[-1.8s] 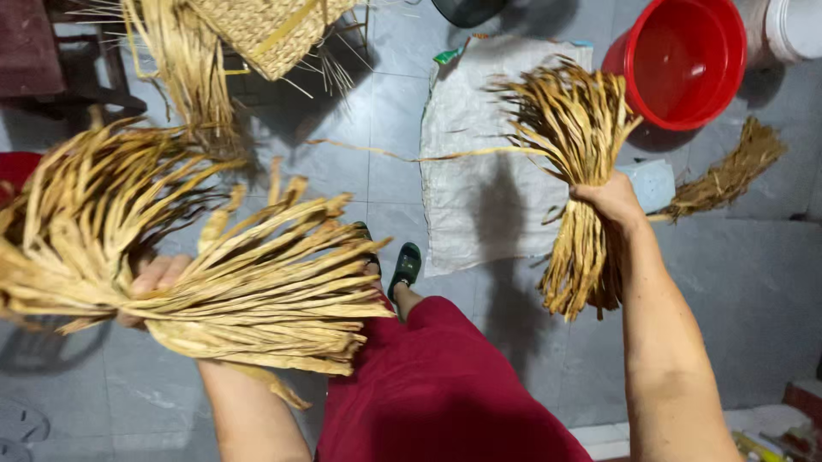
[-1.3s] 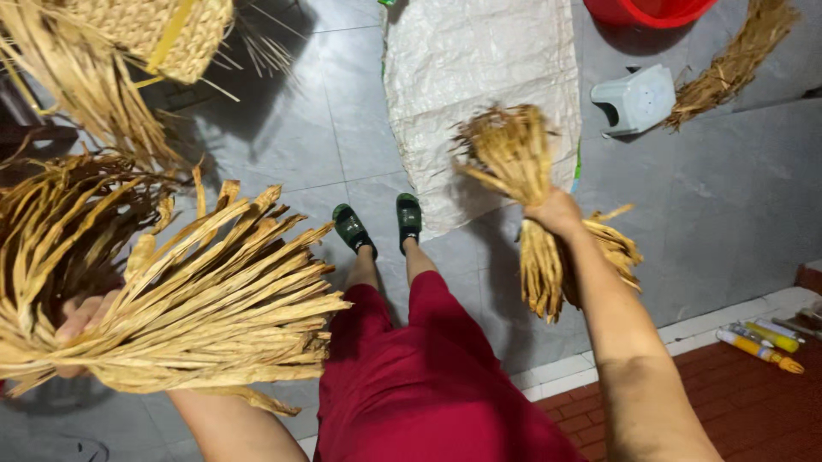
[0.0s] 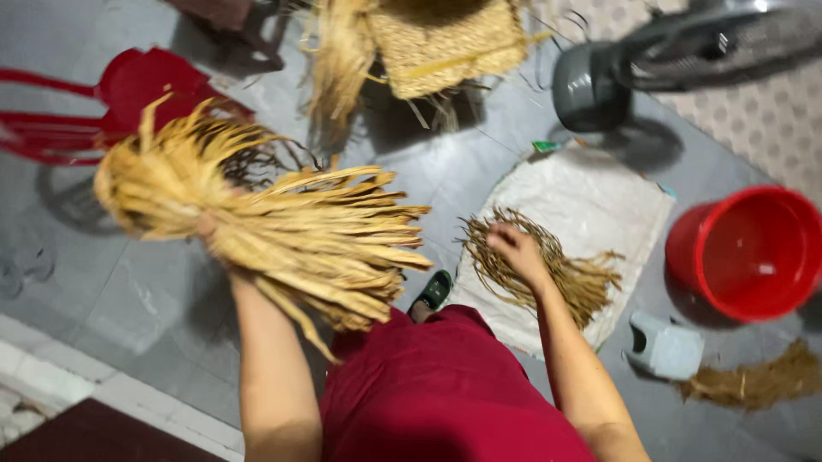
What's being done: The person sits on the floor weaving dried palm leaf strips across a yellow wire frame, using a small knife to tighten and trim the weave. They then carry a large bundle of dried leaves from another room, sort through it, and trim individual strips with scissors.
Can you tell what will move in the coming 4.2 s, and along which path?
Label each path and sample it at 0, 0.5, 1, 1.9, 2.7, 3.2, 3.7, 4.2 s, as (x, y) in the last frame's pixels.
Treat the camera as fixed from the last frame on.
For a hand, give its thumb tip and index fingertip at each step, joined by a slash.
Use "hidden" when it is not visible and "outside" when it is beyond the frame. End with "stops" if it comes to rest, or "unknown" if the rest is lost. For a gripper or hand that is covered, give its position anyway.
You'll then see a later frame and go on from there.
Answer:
large bundle of dried leaf strips: (250, 225) (219, 144) (184, 103) outside outside outside outside outside
left hand: (215, 201)/(231, 176) (197, 110)/(226, 99) (144, 58)/(170, 54) outside outside outside outside outside
right hand: (490, 239)/(492, 227) (215, 141)/(222, 102) (151, 95)/(170, 63) outside outside outside outside outside

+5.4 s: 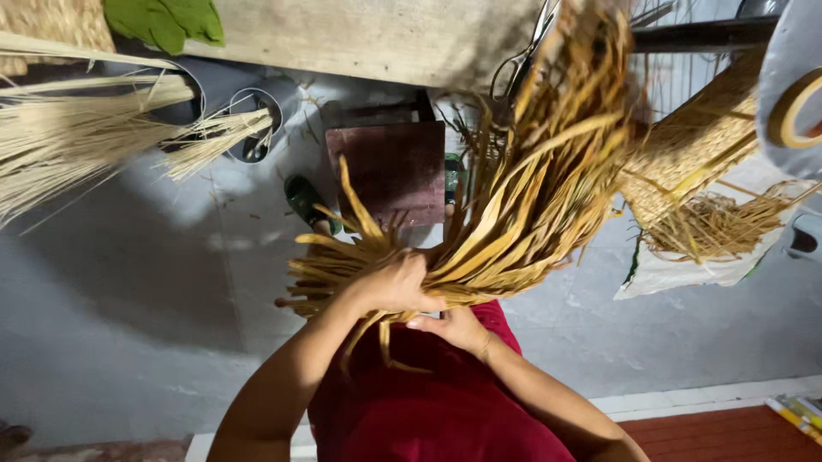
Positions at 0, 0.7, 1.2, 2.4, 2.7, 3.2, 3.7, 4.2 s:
large bundle of dried leaf strips: (495, 225) (385, 191) (378, 184) (365, 172) (366, 169) (355, 149) (352, 149) (347, 141)
small maroon wooden stool: (388, 173) (388, 173) (374, 174) (355, 159) (355, 159) (355, 159) (355, 159) (356, 152)
red plastic chair: (372, 320) (372, 320) (372, 320) (347, 276) (367, 261) (372, 225) (366, 204) (366, 204)
left hand: (437, 306)/(405, 282) (371, 223)/(372, 193) (360, 212)/(362, 179) (347, 199)/(349, 164) (347, 198)/(350, 158) (346, 189)/(340, 135) (355, 193)/(331, 138) (345, 170)/(333, 133)
right hand: (413, 322)/(413, 300) (361, 243)/(364, 223) (435, 201)/(446, 198) (371, 240)/(369, 244) (374, 237)/(373, 238) (382, 227)/(380, 222) (384, 183)/(380, 184) (403, 173)/(416, 159)

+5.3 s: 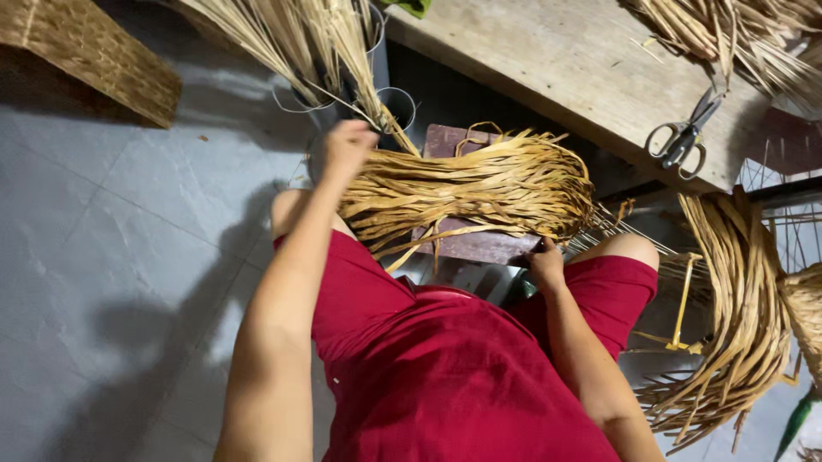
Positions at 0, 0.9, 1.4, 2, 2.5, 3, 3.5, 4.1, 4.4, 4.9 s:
grey pipe holder with reeds: (357, 96) (351, 89) (293, 85) (281, 102) stops
black-handled scissors: (686, 135) (686, 135) (686, 135) (686, 135) (686, 135) (672, 137) (662, 138) (693, 159) (573, 185) (328, 153)
left hand: (380, 125)/(371, 112) (317, 90)/(331, 85) (257, 91)/(267, 82) (289, 98)/(293, 105) (392, 208)/(395, 202) (445, 260)/(447, 233) (426, 255)/(423, 267) (434, 251)/(433, 267) (467, 274)/(451, 287) (339, 145)/(346, 151)
right hand: (516, 241)/(523, 227) (516, 246)/(521, 226) (521, 250)/(527, 240) (512, 250)/(516, 229) (539, 226)/(539, 220) (671, 144)/(692, 131) (651, 152)/(672, 143) (703, 146)/(706, 148) (578, 218)/(582, 211) (475, 234)/(474, 209)

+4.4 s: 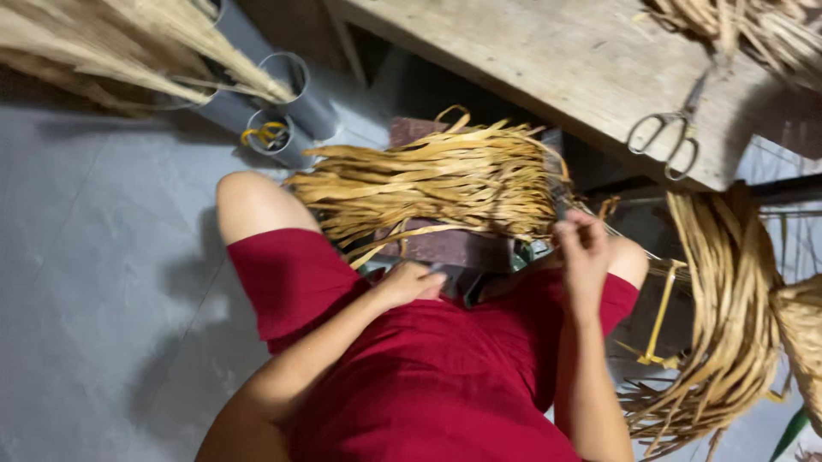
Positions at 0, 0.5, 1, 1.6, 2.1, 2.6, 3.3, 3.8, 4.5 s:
small maroon wooden stool: (450, 196) (450, 196) (450, 196) (450, 196) (450, 196) (450, 196) (442, 193) (445, 190) (448, 166)
black-handled scissors: (557, 186) (297, 149) (269, 133) hidden hidden hidden hidden hidden hidden
large grey metal scissors: (678, 122) (678, 122) (678, 122) (678, 122) (678, 122) (671, 118) (666, 122) (598, 161) (576, 170)
left hand: (446, 277)/(432, 288) (305, 140)/(314, 146) (261, 121)/(268, 121) (256, 104)/(257, 108) (383, 261)/(383, 258) (374, 248)/(373, 224) (384, 237)/(374, 255) (397, 230)/(387, 210) (392, 190)/(384, 166)
right hand: (561, 223)/(567, 216) (444, 241)/(444, 214) (468, 261)/(465, 245) (468, 264)/(466, 251) (574, 182)/(572, 173) (643, 128)/(669, 120) (647, 151)/(682, 131) (565, 194)/(569, 177) (556, 204)/(564, 176)

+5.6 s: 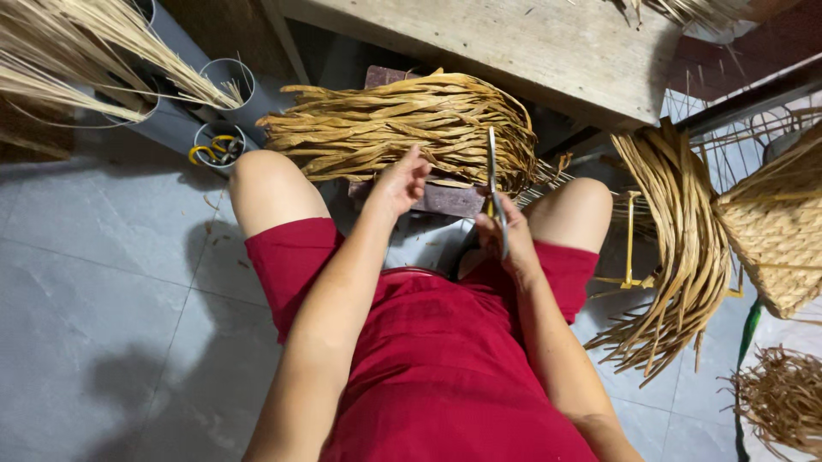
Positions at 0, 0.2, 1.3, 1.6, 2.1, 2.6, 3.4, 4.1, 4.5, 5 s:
large grey metal scissors: (493, 193) (486, 201) (480, 224) (464, 285) (461, 288) (457, 278) (483, 250) (491, 285) (526, 237) (568, 235)
single dried leaf strip: hidden (410, 170) (407, 217) (394, 219) (399, 230) (402, 257) (448, 248) (401, 215) (448, 210) (308, 221)
left hand: (420, 136)/(430, 153) (431, 145)/(443, 146) (407, 231)/(412, 221) (392, 231)/(395, 222) (400, 242)/(404, 230) (406, 266)/(405, 259) (403, 258)/(434, 256) (314, 182)/(319, 141) (376, 250)/(380, 214) (308, 237)/(287, 212)
right hand: (476, 217)/(480, 194) (468, 219)/(473, 197) (458, 250)/(473, 206) (458, 323)/(455, 268) (452, 322)/(445, 269) (447, 311)/(442, 278) (457, 285)/(453, 253) (479, 297)/(467, 269) (501, 262)/(525, 212) (552, 260)/(561, 224)

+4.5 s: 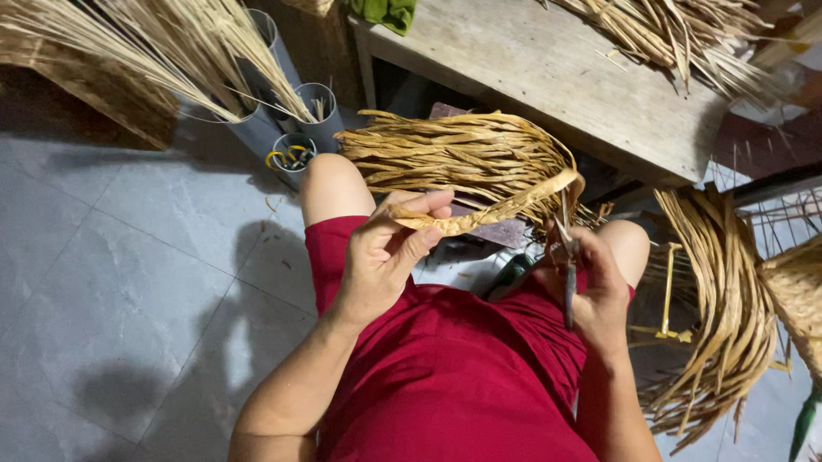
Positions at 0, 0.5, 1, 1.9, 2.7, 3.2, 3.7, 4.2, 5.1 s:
large grey metal scissors: (566, 257) (607, 265) (587, 240) (505, 274) (496, 275) (509, 257) (708, 52) (546, 152) (542, 209)
single dried leaf strip: (501, 209) (381, 198) (479, 283) (476, 264) (450, 268) (484, 230) (550, 155) (649, 43) (649, 43)
left hand: (433, 232)/(440, 203) (379, 208)/(367, 182) (500, 295)/(496, 272) (479, 266)/(475, 252) (451, 262)/(449, 254) (452, 264)/(451, 237) (410, 245)/(412, 233) (398, 247)/(402, 237) (396, 162)/(399, 167)
right hand: (539, 278)/(568, 233) (589, 288)/(601, 255) (517, 267)/(550, 223) (471, 308)/(505, 249) (461, 302)/(473, 261) (477, 268)/(490, 238) (734, 25)/outside (527, 165)/(538, 149) (521, 216)/(525, 212)

